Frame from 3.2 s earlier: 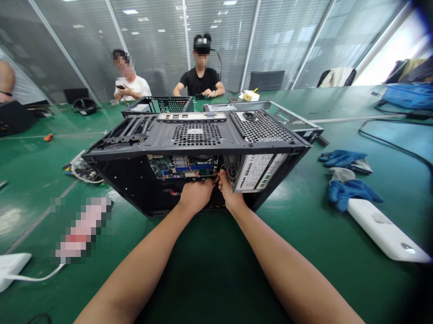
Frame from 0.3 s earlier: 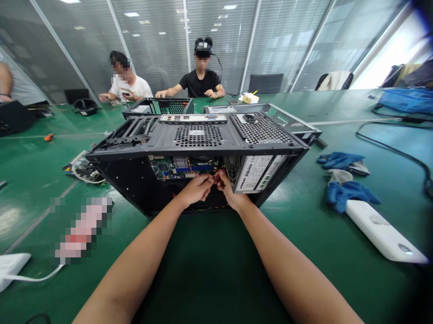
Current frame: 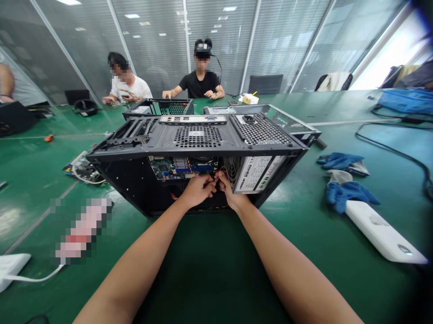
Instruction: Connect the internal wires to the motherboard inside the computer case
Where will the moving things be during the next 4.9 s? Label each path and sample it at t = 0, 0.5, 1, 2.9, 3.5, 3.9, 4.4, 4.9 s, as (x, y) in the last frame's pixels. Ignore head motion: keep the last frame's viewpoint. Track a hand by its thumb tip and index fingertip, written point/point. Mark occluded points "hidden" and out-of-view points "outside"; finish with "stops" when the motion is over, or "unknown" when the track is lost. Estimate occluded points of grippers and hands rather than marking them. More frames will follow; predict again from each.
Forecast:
bundle of colored power wires: (216, 180) (217, 179) (217, 179) (197, 187) (187, 188) stops
left hand: (214, 184)/(213, 187) (214, 184)/(214, 185) (216, 180)/(217, 188) (185, 177)/(189, 181) (183, 182)/(184, 195) (184, 184)/(184, 186) (185, 181)/(188, 185) (185, 185)/(186, 188)
right hand: (219, 172)/(218, 175) (219, 172)/(219, 175) (219, 171)/(218, 175) (204, 183)/(202, 187) (176, 174)/(178, 181) (180, 173)/(184, 180) (183, 172)/(189, 180) (181, 175)/(188, 182)

